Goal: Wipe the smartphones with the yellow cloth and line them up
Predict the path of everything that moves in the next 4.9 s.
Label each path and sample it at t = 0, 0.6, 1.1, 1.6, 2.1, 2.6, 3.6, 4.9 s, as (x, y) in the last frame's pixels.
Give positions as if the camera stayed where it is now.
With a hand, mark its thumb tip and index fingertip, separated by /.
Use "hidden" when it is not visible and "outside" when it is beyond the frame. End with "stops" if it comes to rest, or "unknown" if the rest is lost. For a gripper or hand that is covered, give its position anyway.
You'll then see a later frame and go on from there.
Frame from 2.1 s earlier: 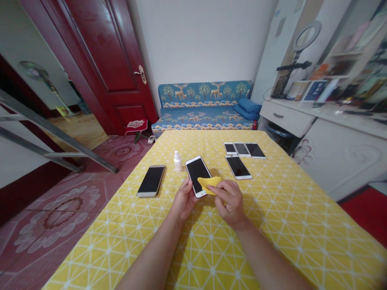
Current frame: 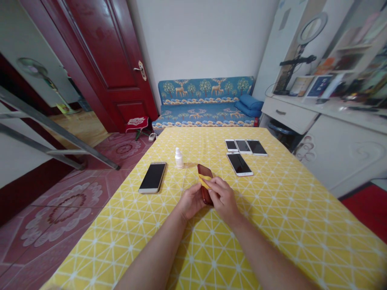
yellow cloth: (204, 181) (204, 182) (215, 173) (208, 175) (188, 193) (207, 177) (222, 172) (208, 183)
white smartphone in red-brown case: (206, 184) (196, 177) (209, 185) (205, 183) (198, 173) (211, 181) (210, 190) (204, 174)
left hand: (203, 183)/(209, 184) (193, 176)/(199, 172) (202, 180)/(207, 174) (203, 182)/(204, 182) (190, 174)/(202, 179) (203, 186)/(207, 193) (202, 182)/(222, 192) (203, 182)/(205, 174)
right hand: (211, 188)/(201, 180) (216, 192)/(203, 185) (222, 182)/(214, 176) (213, 188)/(206, 181) (198, 202)/(185, 198) (213, 190)/(205, 176) (228, 179)/(220, 169) (216, 191)/(205, 187)

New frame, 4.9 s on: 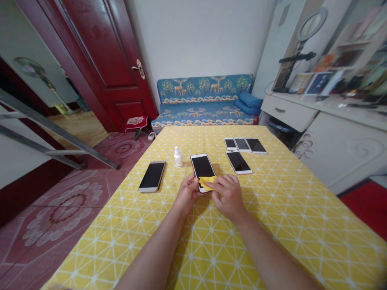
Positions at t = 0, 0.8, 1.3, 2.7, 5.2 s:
yellow cloth: (207, 181) (210, 176) (199, 187) (190, 190) (223, 184)
white smartphone in red-brown case: (203, 172) (216, 185) (202, 171) hidden hidden
left hand: (203, 180)/(204, 173) (210, 188)/(212, 185) (199, 179)/(202, 178) unknown
right hand: (215, 190)/(205, 185) (218, 184)/(207, 179) (212, 189)/(202, 191) (203, 196)/(193, 194) unknown

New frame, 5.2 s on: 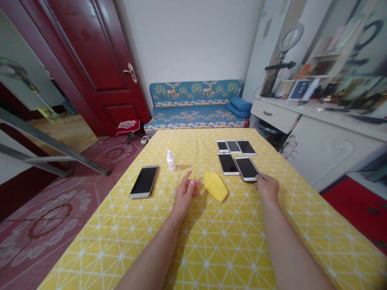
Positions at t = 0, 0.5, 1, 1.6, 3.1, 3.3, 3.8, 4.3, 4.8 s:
yellow cloth: (215, 186) (215, 186) (215, 186) (213, 186) (219, 177) (219, 175) (212, 167) (199, 180) (186, 189)
gold smartphone: (145, 181) (145, 181) (145, 181) (146, 181) (196, 189) (200, 193) (206, 200) (201, 202) (193, 180)
left hand: (195, 180)/(191, 171) (196, 180)/(193, 173) (162, 176)/(159, 165) (155, 183)/(131, 176) (187, 178)/(209, 186) (194, 182)/(214, 191) (200, 187)/(218, 197) (198, 183)/(215, 197) (179, 175)/(198, 182)

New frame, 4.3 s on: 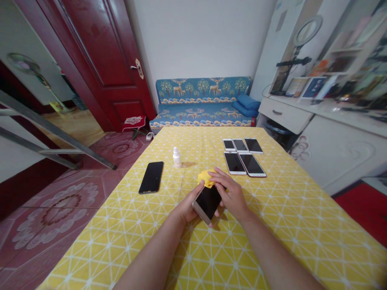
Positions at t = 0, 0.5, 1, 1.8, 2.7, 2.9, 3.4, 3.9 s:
yellow cloth: (206, 178) (193, 186) (194, 184) (217, 174) (208, 182) (214, 177) (225, 170) (221, 173)
gold smartphone: (209, 201) (200, 177) (194, 175) (207, 189) (199, 179) (203, 185) (209, 193) (207, 194)
left hand: (204, 180)/(222, 196) (185, 172)/(205, 180) (181, 172)/(201, 174) (200, 179)/(215, 183) (193, 175)/(198, 174) (199, 178)/(203, 179) (207, 185)/(211, 188) (208, 182)/(215, 194)
right hand: (217, 183)/(209, 181) (202, 194)/(193, 192) (207, 195)/(197, 193) (221, 178)/(216, 169) (213, 186)/(207, 181) (218, 182)/(213, 177) (227, 177)/(229, 169) (221, 177)/(223, 172)

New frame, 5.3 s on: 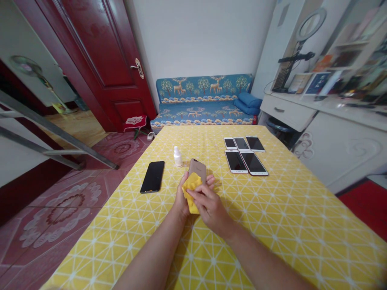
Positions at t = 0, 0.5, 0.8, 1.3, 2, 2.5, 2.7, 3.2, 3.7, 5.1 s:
yellow cloth: (192, 190) (220, 175) (212, 175) (215, 181) (216, 182) (213, 184) (212, 186) (227, 175) (229, 177) (229, 173)
gold smartphone: (196, 180) (207, 191) (202, 183) (197, 178) (193, 173) (196, 171) (196, 172) (208, 190) (207, 190) (209, 193)
left hand: (193, 172)/(210, 177) (203, 178)/(218, 186) (195, 173)/(208, 176) (199, 178)/(195, 170) (196, 176)/(188, 164) (191, 171)/(187, 163) (191, 171)/(188, 163) (205, 180)/(208, 173) (207, 182)/(209, 173) (209, 188)/(224, 183)
right hand: (196, 199)/(184, 189) (224, 178)/(217, 167) (220, 182)/(209, 177) (219, 181)/(214, 178) (216, 182)/(216, 180) (215, 184)/(215, 181) (214, 186)/(213, 185) (226, 175)/(226, 171) (229, 177)/(230, 172) (228, 173)/(228, 170)

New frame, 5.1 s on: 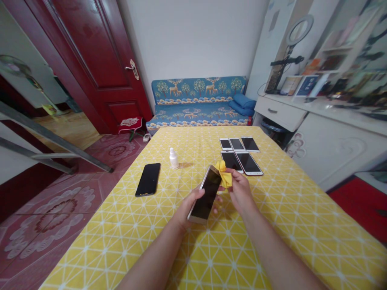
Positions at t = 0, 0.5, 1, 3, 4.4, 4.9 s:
yellow cloth: (224, 174) (211, 181) (203, 187) (212, 184) (213, 181) (221, 176)
gold smartphone: (205, 194) (206, 201) (177, 177) hidden (264, 162) (264, 162)
black smartphone: (148, 179) (148, 179) (148, 179) (148, 179) (147, 172) (191, 177)
left hand: (205, 190)/(220, 184) (202, 181)/(216, 189) (164, 173)/(179, 165) (197, 175)/(205, 172) (157, 170)/(133, 171) (189, 177)/(195, 172)
right hand: (224, 174)/(223, 171) (213, 182)/(207, 179) (207, 189)/(199, 187) unknown

